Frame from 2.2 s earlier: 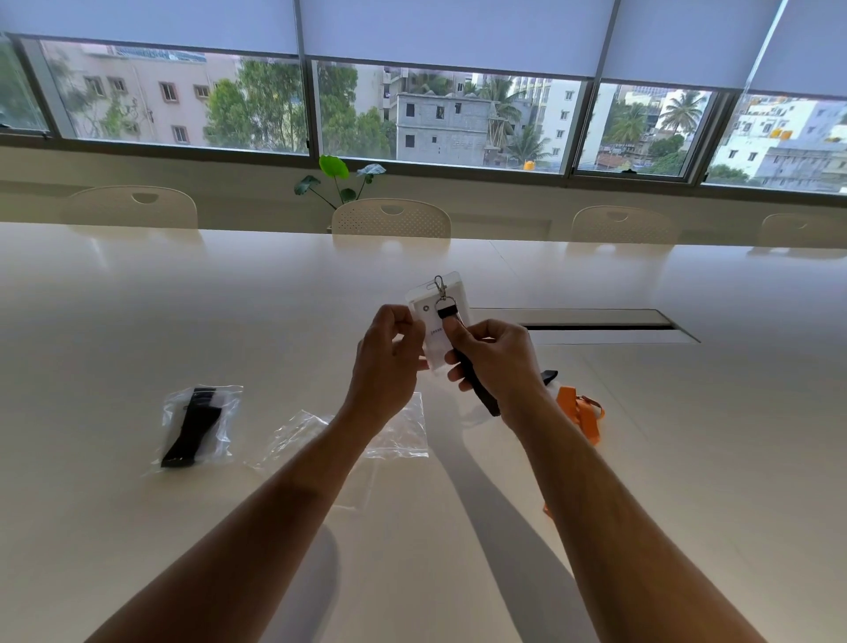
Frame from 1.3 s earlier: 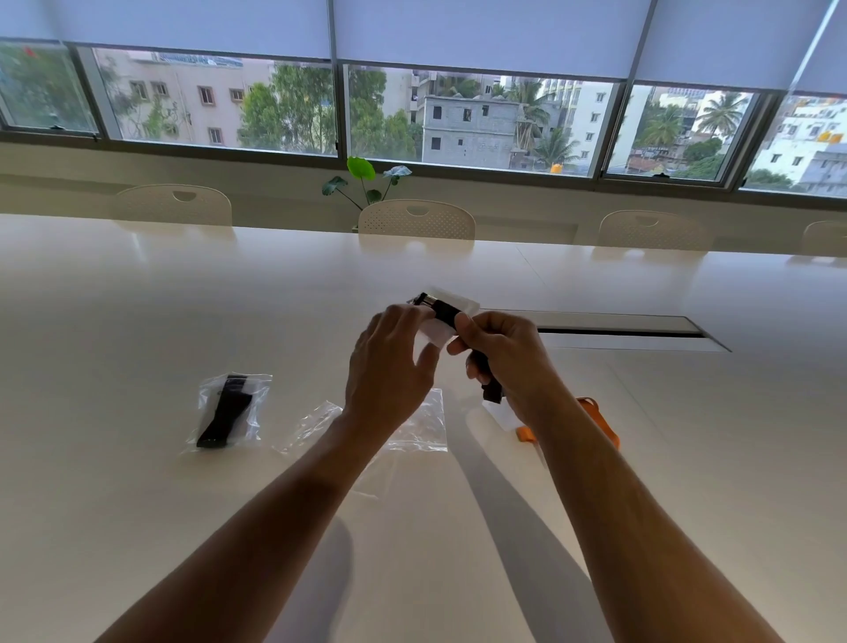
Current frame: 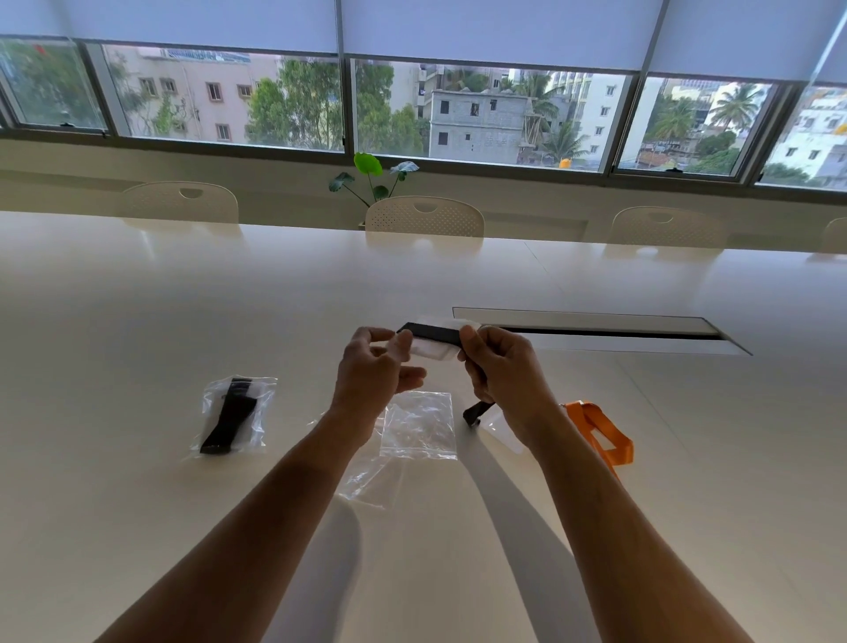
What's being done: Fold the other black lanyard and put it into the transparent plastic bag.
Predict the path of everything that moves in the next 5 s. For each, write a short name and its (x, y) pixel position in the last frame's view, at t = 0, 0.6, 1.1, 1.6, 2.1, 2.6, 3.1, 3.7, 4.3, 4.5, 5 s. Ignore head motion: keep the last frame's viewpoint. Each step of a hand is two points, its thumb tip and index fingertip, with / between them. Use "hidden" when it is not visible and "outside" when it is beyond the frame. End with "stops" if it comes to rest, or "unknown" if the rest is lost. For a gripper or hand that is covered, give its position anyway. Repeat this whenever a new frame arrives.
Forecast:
black lanyard with badge holder: (433, 339) (439, 342) (419, 332) (428, 338) (434, 355) (434, 369) (448, 386) (466, 413) (456, 412) stops
transparent plastic zip bag: (418, 424) (418, 424) (418, 424) (418, 424) (418, 424) (418, 424) (418, 424) (413, 415) (402, 390) (418, 388) (417, 392)
left hand: (409, 329)/(399, 335) (419, 338)/(414, 356) (396, 329)/(404, 330) (408, 369)/(395, 345) (418, 353)/(412, 350) (424, 371)/(416, 355) (428, 385)/(424, 385) (419, 431)/(417, 433) (400, 382)/(395, 385) (416, 378)/(413, 382) (419, 390)/(425, 391)
right hand: (463, 327)/(460, 359) (453, 330)/(446, 347) (448, 345)/(444, 359) (454, 344)/(450, 358) (449, 365)/(444, 372) (446, 378)/(468, 384) (455, 396)/(463, 392) (472, 409)/(492, 405) (460, 382)/(477, 389) (429, 380)/(433, 394) (428, 387)/(424, 402)

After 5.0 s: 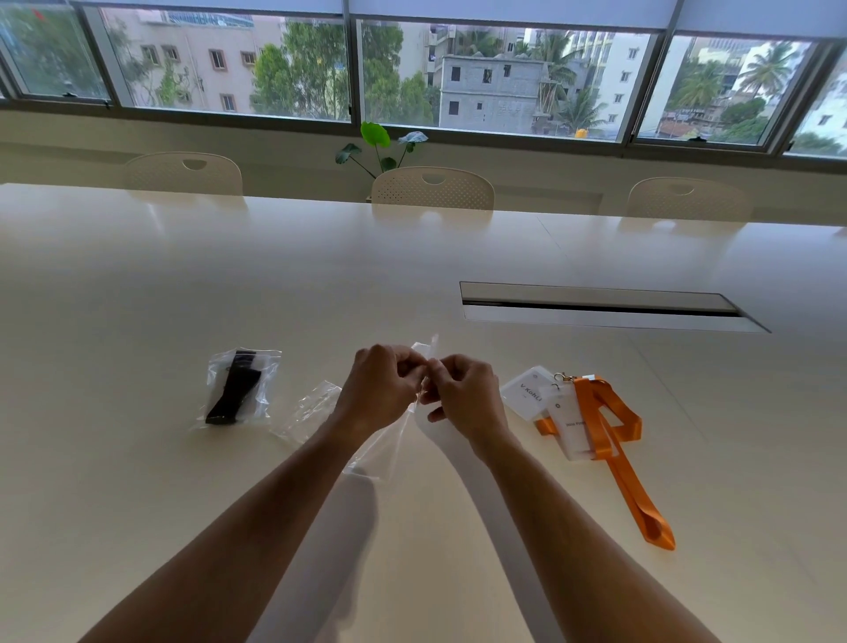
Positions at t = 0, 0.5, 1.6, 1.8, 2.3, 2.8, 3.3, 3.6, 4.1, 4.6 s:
transparent plastic zip bag: (421, 366) (420, 370) (418, 379) (417, 380) (414, 381) (413, 383) (405, 377) (409, 376) (406, 381) (412, 384)
left hand: (424, 364)/(430, 365) (402, 356)/(398, 362) (430, 419)/(433, 330) (432, 417)/(432, 337) (433, 423)/(430, 337) (433, 421)/(427, 339) (426, 415)/(416, 335) (427, 411)/(419, 333) (429, 412)/(430, 343) (434, 424)/(438, 337)
right hand: (433, 361)/(428, 376) (447, 374)/(447, 383) (408, 398)/(418, 342) (433, 380)/(430, 356) (474, 373)/(489, 392) (465, 388)/(481, 388) (477, 382)/(485, 369) (477, 372)/(479, 357) (458, 382)/(451, 362) (462, 387)/(451, 364)

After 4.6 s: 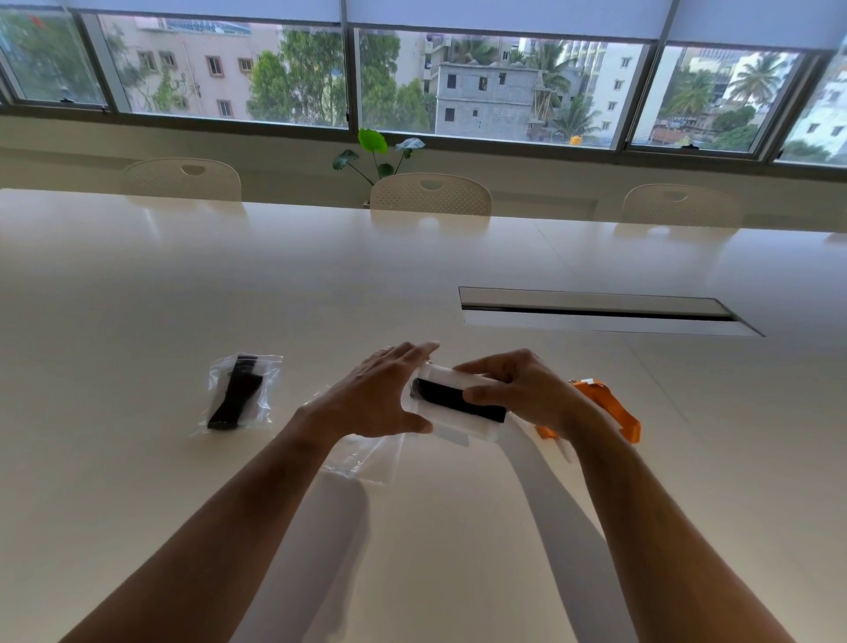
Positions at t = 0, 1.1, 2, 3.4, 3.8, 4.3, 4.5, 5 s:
black lanyard with badge holder: (458, 400) (460, 393) (463, 385) (467, 416) (460, 400) (455, 397) (448, 391) (445, 398)
transparent plastic zip bag: (414, 388) (445, 402) (453, 389) (463, 418) (456, 401) (451, 398) (444, 393) (444, 399)
left hand: (435, 428)/(439, 341) (469, 444)/(477, 350) (455, 394)/(469, 362) (449, 368)/(451, 364) (440, 357)/(439, 345) (434, 351)/(429, 334) (426, 347)/(420, 332) (428, 351)/(422, 336)
right hand: (463, 391)/(452, 368) (456, 374)/(461, 361) (476, 359)/(476, 368) (481, 363)/(486, 356) (484, 368)/(479, 365) (484, 388)/(479, 381) (480, 395)/(475, 391) (477, 421)/(478, 417)

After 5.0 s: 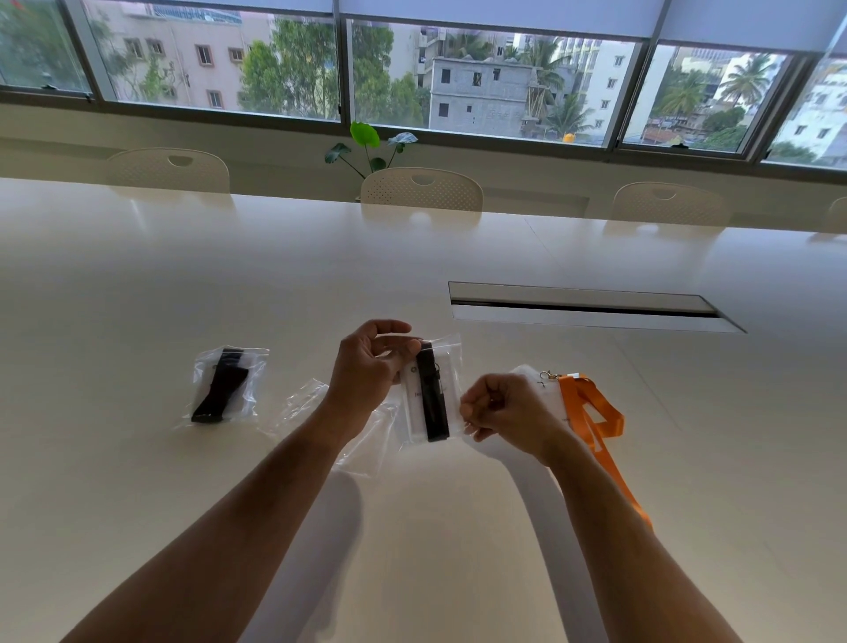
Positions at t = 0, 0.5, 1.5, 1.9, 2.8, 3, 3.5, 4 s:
black lanyard with badge holder: (431, 391) (436, 397) (444, 394) (438, 390) (389, 403) (373, 406) (250, 403) (134, 403)
transparent plastic zip bag: (430, 392) (435, 398) (441, 395) (436, 391) (387, 405) (370, 407) (251, 406) (138, 405)
left hand: (415, 345)/(409, 329) (425, 348)/(420, 337) (417, 355)/(411, 361) (409, 348)/(402, 354) (362, 361)/(362, 335) (336, 365)/(343, 334) (219, 355)/(224, 343) (104, 357)/(102, 352)
right hand: (464, 414)/(464, 410) (466, 356)/(465, 359) (481, 366)/(474, 359) (463, 351)/(458, 357) (408, 359)/(393, 365) (395, 361)/(375, 364) (338, 382)/(339, 372) (321, 414)/(333, 386)

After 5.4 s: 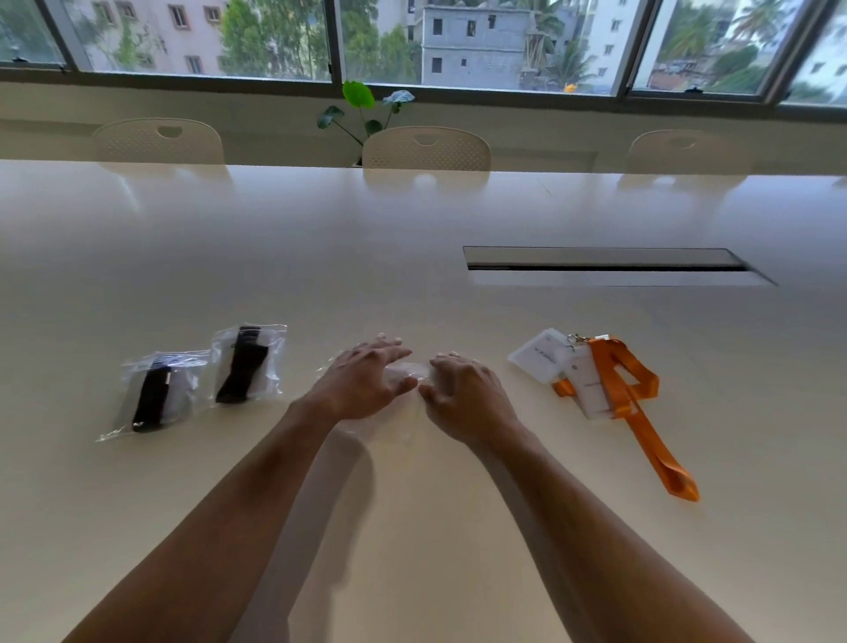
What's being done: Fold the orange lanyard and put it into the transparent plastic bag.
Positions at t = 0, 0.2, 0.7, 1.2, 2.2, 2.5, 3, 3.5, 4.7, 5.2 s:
orange lanyard with badge holder: (605, 382) (605, 382) (614, 374) (578, 363) (450, 309) (440, 301) (461, 292) (476, 273) (464, 325) (469, 338)
left hand: (417, 375)/(411, 344) (434, 370)/(428, 344) (436, 365)/(431, 338) (436, 364)/(430, 341) (415, 291)/(415, 291) (416, 279)/(417, 273) (420, 277)/(450, 281) (468, 308)/(478, 298) (447, 260)/(440, 251) (451, 261)/(454, 269)
right hand: (425, 386)/(432, 362) (457, 378)/(459, 359) (571, 359)/(602, 361) (563, 345)/(585, 312) (495, 312)/(491, 300) (477, 301)/(483, 315) (475, 280)/(473, 276) (492, 261)/(493, 259) (476, 310)/(479, 301) (484, 323)/(473, 310)

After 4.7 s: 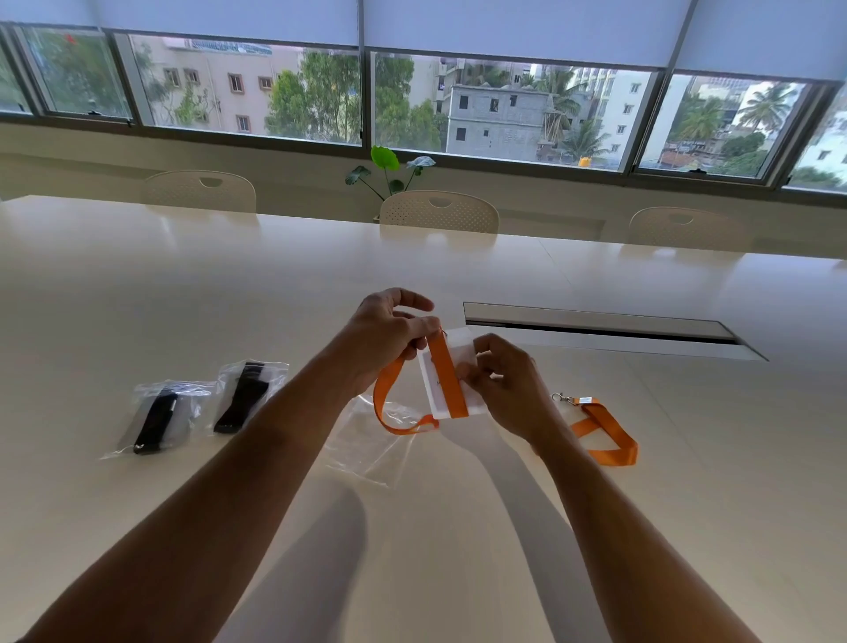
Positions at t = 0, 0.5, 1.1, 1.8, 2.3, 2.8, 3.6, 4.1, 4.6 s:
orange lanyard with badge holder: (447, 377) (450, 389) (467, 332) (480, 316) (478, 336) (445, 358) (439, 406) (444, 432) (453, 433)
left hand: (435, 317)/(430, 308) (439, 317)/(441, 325) (448, 378)/(461, 376) (452, 378)/(463, 399) (449, 389)/(467, 412) (444, 352)/(460, 372) (433, 366)/(437, 347) (425, 375)/(426, 387) (355, 389)/(350, 376)
right hand: (461, 363)/(465, 356) (464, 376)/(457, 363) (487, 331)/(477, 322) (498, 318)/(496, 311) (494, 331)/(496, 324) (460, 364)/(472, 364) (451, 397)/(452, 393) (438, 399)/(440, 398) (447, 401)/(455, 413)

